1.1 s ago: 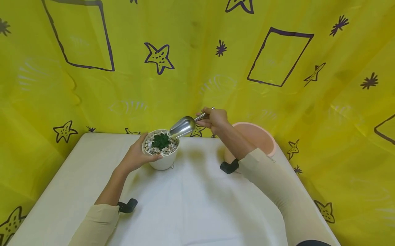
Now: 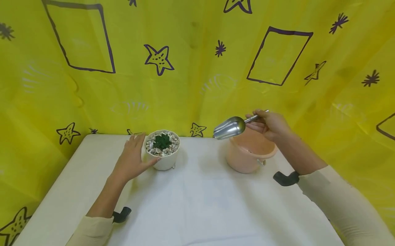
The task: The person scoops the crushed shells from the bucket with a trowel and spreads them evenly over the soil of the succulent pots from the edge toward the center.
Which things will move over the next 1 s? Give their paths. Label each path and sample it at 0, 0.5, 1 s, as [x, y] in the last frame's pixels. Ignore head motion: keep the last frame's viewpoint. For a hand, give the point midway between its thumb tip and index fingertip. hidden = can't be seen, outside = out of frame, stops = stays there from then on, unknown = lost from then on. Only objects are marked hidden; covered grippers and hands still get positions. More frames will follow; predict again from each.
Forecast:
metal scoop trowel: [232, 127] [258, 141] [250, 147]
left hand: [154, 147] [152, 151] [147, 157]
right hand: [258, 111] [276, 124] [257, 133]

